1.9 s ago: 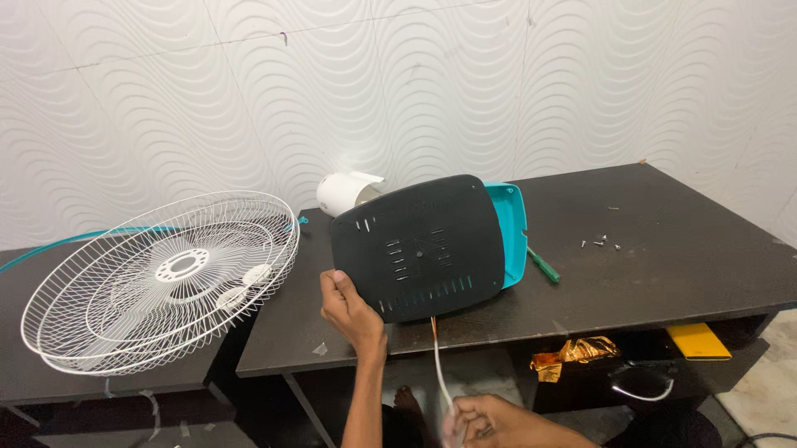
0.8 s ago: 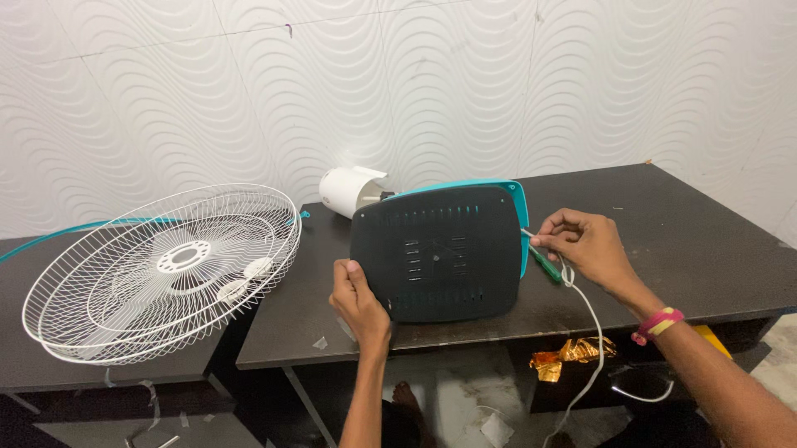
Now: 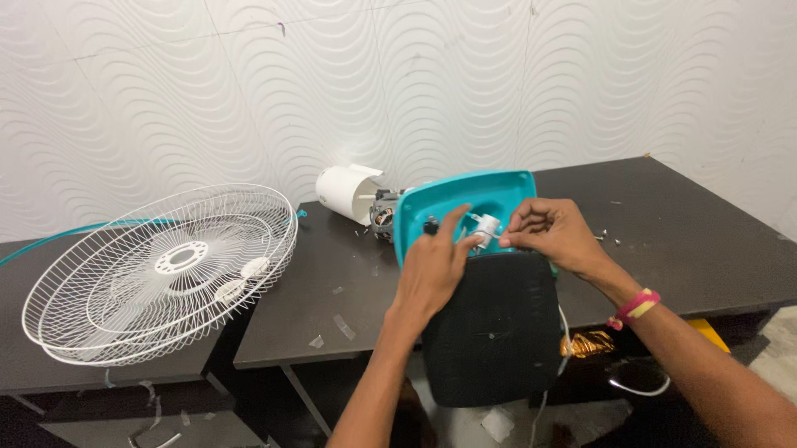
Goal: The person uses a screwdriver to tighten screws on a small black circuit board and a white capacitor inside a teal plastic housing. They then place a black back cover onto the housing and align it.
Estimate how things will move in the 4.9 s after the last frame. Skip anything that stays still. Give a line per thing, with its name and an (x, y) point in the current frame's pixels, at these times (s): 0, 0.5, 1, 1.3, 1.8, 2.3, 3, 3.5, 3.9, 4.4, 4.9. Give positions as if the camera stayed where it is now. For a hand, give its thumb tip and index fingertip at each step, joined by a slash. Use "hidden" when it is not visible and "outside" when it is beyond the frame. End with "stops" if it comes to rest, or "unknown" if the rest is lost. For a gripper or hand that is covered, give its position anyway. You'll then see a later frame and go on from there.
black vented back cover: (492, 330) (502, 324) (500, 294) (483, 328) (490, 353) (501, 344) (486, 243) (466, 238) (459, 241) (451, 237) (448, 236)
white power cord: (565, 330) (506, 227) (452, 195) (580, 229) (593, 256) (597, 274) (592, 288) (578, 282) (579, 289) (584, 292) (585, 294)
left hand: (472, 233)/(463, 208) (478, 224)/(484, 221) (434, 199)/(442, 208) (452, 223)/(456, 223) (496, 250)/(492, 252) (500, 236)/(479, 238) (373, 248)/(409, 282) (374, 271)/(410, 294) (365, 274)/(396, 281) (359, 272)/(391, 284) (351, 264)/(388, 286)
right hand: (506, 237)/(512, 229) (530, 219)/(519, 233) (545, 276)/(527, 271) (557, 200)/(550, 201) (549, 208)/(539, 209) (541, 207)/(533, 190) (547, 217)/(551, 210) (532, 213)/(526, 208) (524, 215)/(518, 212) (528, 218)/(528, 215) (521, 225)/(527, 214)

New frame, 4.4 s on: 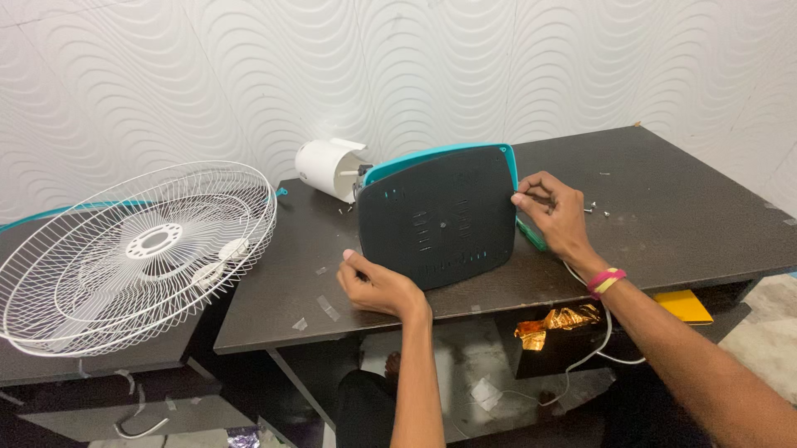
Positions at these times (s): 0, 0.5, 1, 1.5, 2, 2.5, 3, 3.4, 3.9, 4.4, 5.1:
black vented back cover: (438, 218) (435, 216) (436, 217) (439, 219) (441, 218) (444, 219) (446, 218) (446, 217) (443, 219) (438, 228) (352, 238)
white power cord: (573, 271) (574, 273) (576, 272) (611, 328) (576, 277) stops
left hand: (343, 255)/(377, 267) (335, 247)/(374, 269) (333, 251)/(375, 268) (343, 251)/(369, 251) (350, 245)/(378, 234) (352, 246)/(377, 231) (353, 243)/(380, 231) (359, 237)/(385, 231) (378, 241)/(362, 233) (381, 289)/(370, 285) (418, 202)/(434, 176)
right hand: (517, 196)/(517, 194) (510, 204)/(516, 193) (507, 208)/(516, 194) (507, 214)/(516, 201) (511, 214)/(518, 203) (515, 211)/(520, 200) (517, 212)/(523, 203) (519, 209)/(522, 199) stops

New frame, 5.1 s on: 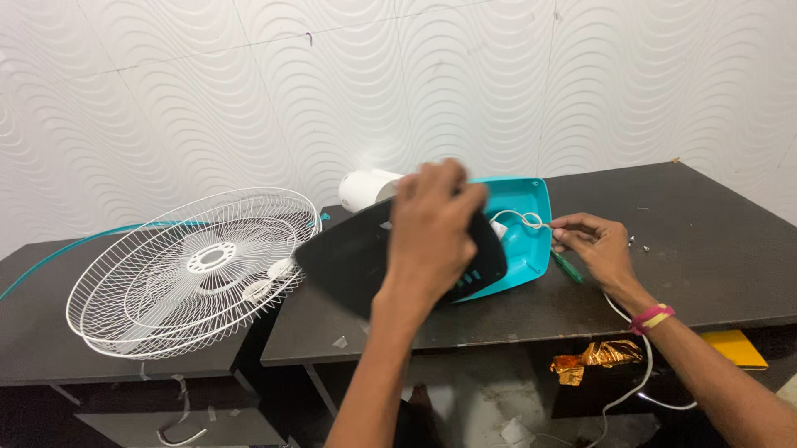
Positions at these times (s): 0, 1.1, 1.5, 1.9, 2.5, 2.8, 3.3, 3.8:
black vented back cover: (396, 258) (473, 250) (480, 251) (475, 250) (501, 275) (521, 298) (502, 337) (502, 333)
white power cord: (613, 305) (610, 307) (612, 307) (613, 305) (602, 291) (597, 296) (609, 294) (612, 295)
left hand: (459, 227)/(476, 203) (527, 235)/(552, 193) (416, 266)/(401, 259) (406, 259)/(400, 260) (439, 308)/(424, 301) (439, 345)/(430, 334) (412, 343)/(412, 338) (419, 331)/(409, 330)
right hand: (558, 233)/(553, 224) (546, 245)/(549, 232) (549, 246)/(555, 237) (545, 249)/(549, 235) (563, 255)/(559, 241) (600, 252)/(548, 231) (554, 245)/(541, 237) (556, 241)/(543, 234)

